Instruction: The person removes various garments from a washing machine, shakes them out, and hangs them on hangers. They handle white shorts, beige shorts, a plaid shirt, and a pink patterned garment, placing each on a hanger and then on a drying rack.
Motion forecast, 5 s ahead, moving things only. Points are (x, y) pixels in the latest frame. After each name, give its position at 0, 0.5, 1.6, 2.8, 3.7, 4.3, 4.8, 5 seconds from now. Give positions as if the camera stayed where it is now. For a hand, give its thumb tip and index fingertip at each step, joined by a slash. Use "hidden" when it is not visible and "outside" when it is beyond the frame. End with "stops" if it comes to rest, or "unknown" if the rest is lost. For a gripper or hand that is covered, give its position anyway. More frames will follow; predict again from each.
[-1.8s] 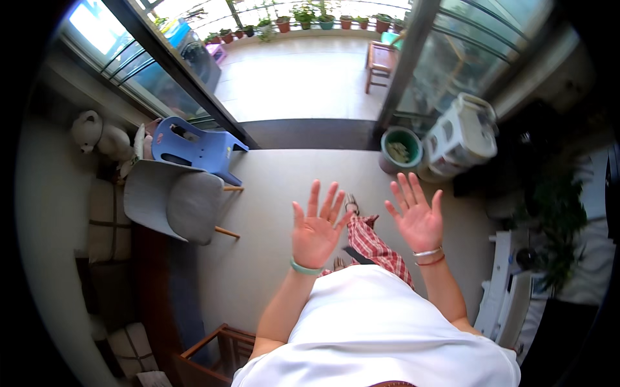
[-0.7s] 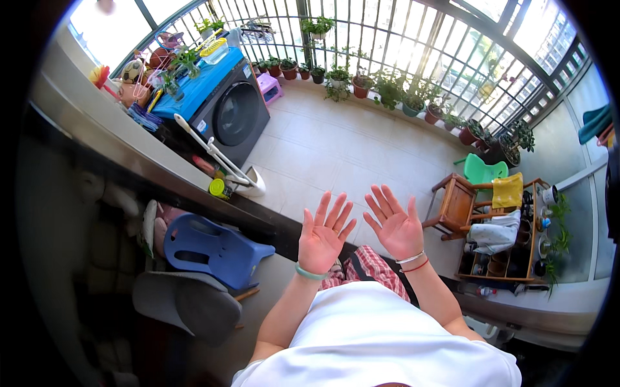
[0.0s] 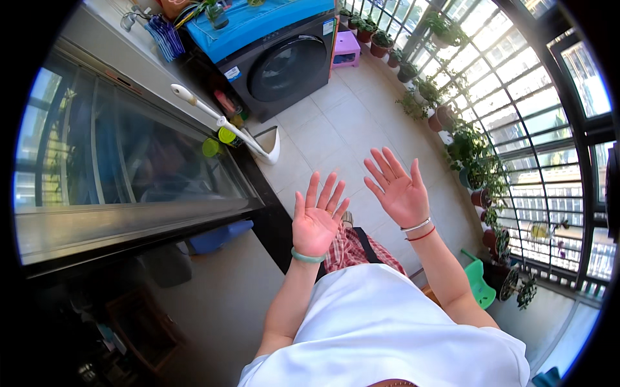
round washing machine door: (288, 68) (288, 68) (291, 76) (270, 107) stops
white shorts: hidden hidden hidden (300, 60) (358, 59) (349, 71) (326, 48) (337, 42)
beige garment: hidden hidden hidden (271, 72) (285, 72) (287, 72) (282, 69) (282, 69)
left hand: (297, 193)/(315, 172) (301, 101)/(310, 91) (316, 73)/(305, 85) (287, 85)/(290, 93) (272, 74)/(268, 76) (283, 76)/(271, 74) (325, 83)/(323, 80) (351, 87)/(339, 82)

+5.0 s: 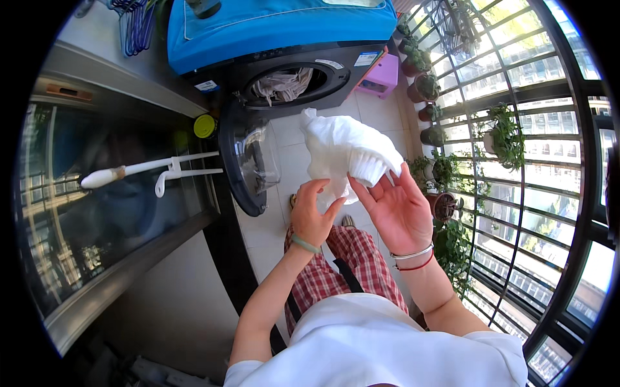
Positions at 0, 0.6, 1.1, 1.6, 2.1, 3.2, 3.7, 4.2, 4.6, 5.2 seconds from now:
white shorts: (347, 153) (395, 321) outside outside outside outside (293, 386) (337, 385) outside outside
left hand: (339, 200)/(327, 187) (337, 344)/(330, 332) outside outside unknown
right hand: (408, 165)/(382, 148) (471, 262)/(460, 242) (333, 377)/(319, 378) outside unknown

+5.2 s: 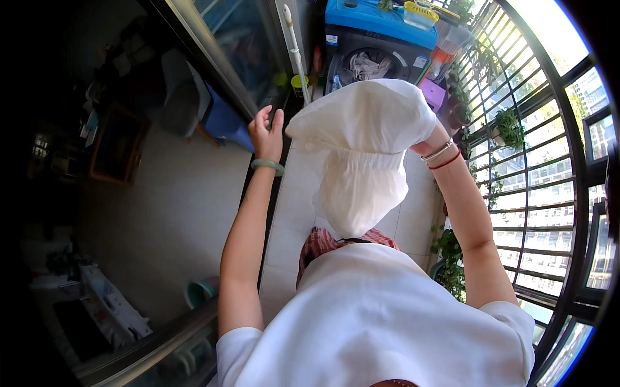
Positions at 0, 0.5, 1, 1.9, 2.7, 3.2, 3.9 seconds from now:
white shorts: (360, 145) (358, 136) (352, 190) (323, 185) (373, 191) (360, 171) (282, 143)
left hand: (281, 110)/(271, 113) (324, 152)/(333, 152) (206, 169)/(211, 168) (406, 206)/(398, 204) (381, 162)/(378, 157) (322, 136)/(326, 141) (232, 96)/(233, 96)
right hand: (397, 100)/(379, 90) (369, 102)/(355, 88) (458, 172)/(433, 164) (343, 173)/(337, 162) (365, 186)/(367, 165) (359, 167)/(355, 152) (401, 195)/(402, 192)

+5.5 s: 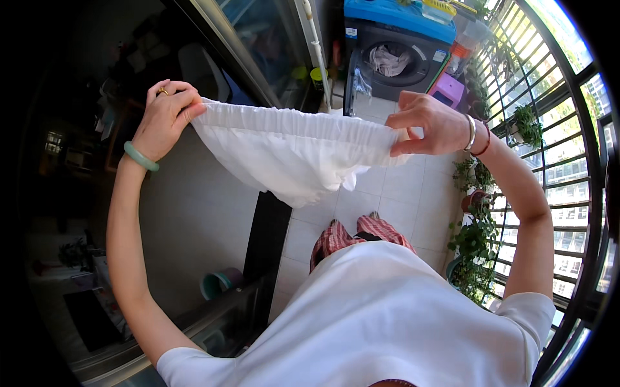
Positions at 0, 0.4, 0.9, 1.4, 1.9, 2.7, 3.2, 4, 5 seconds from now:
white shorts: (295, 150) (318, 60) (332, 175) (322, 158) (336, 131) (349, 169) (351, 144) (376, 89) (401, 112)
left hand: (204, 113)/(195, 115) (284, 139)/(275, 137) (288, 155)/(286, 154) (231, 141)/(234, 137) (268, 139)/(266, 135) (349, 76)/(357, 85) (356, 56)/(368, 63) (352, 84)/(353, 81) (335, 49)/(330, 44)
right hand: (397, 144)/(390, 126) (391, 132)/(392, 128) (382, 181)/(390, 162) (407, 152)/(413, 144) (415, 118)/(411, 110) (345, 128)/(338, 121) (362, 113)/(349, 108) (423, 47)/(424, 39) (466, 115)/(476, 107)

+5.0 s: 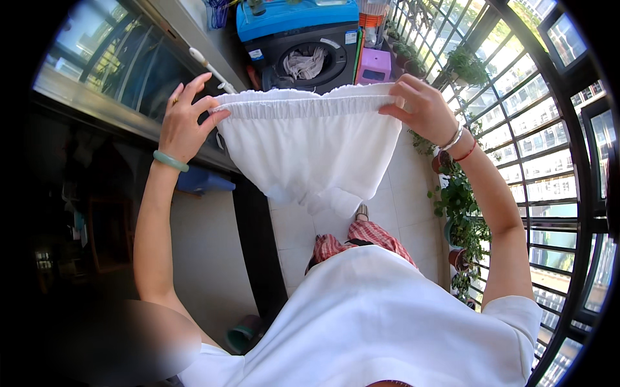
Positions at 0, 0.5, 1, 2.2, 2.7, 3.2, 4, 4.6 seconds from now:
white shorts: (310, 145) (369, 89) (377, 40) (414, 14) (417, 12) (415, 10) (411, 10) (414, 3)
metal clip hanger: hidden hidden hidden hidden hidden (421, 10) (418, 14) outside
left hand: (220, 109)/(213, 107) (316, 68)/(298, 64) (366, 36)/(363, 33) (412, 13)/(413, 12) (417, 10)/(418, 9) (416, 8)/(416, 7) (414, 12)/(415, 10) (401, 3)/(406, 2)
right hand: (385, 110)/(394, 96) (414, 89)/(418, 81) (392, 33)/(390, 35) (420, 13)/(422, 13) (416, 17)/(416, 18) (417, 15)/(418, 16) (425, 21)/(425, 24) (425, 6)/(420, 7)

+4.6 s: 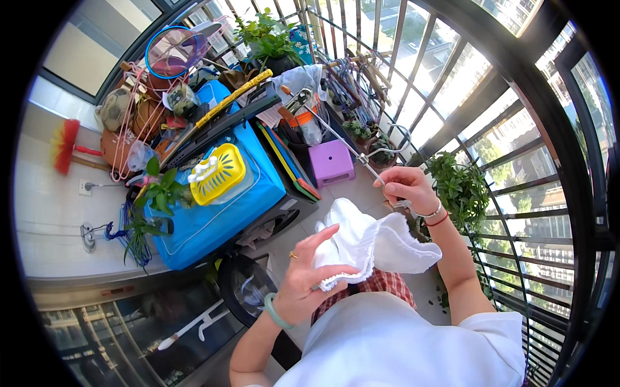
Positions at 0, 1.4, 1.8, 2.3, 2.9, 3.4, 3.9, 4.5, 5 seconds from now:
white shorts: (366, 244) outside outside outside outside outside outside outside outside
metal clip hanger: (356, 155) outside outside outside outside outside outside outside outside
left hand: (341, 282)/(350, 271) outside outside outside outside outside outside outside outside
right hand: (388, 187)/(379, 185) outside outside outside outside outside outside outside outside

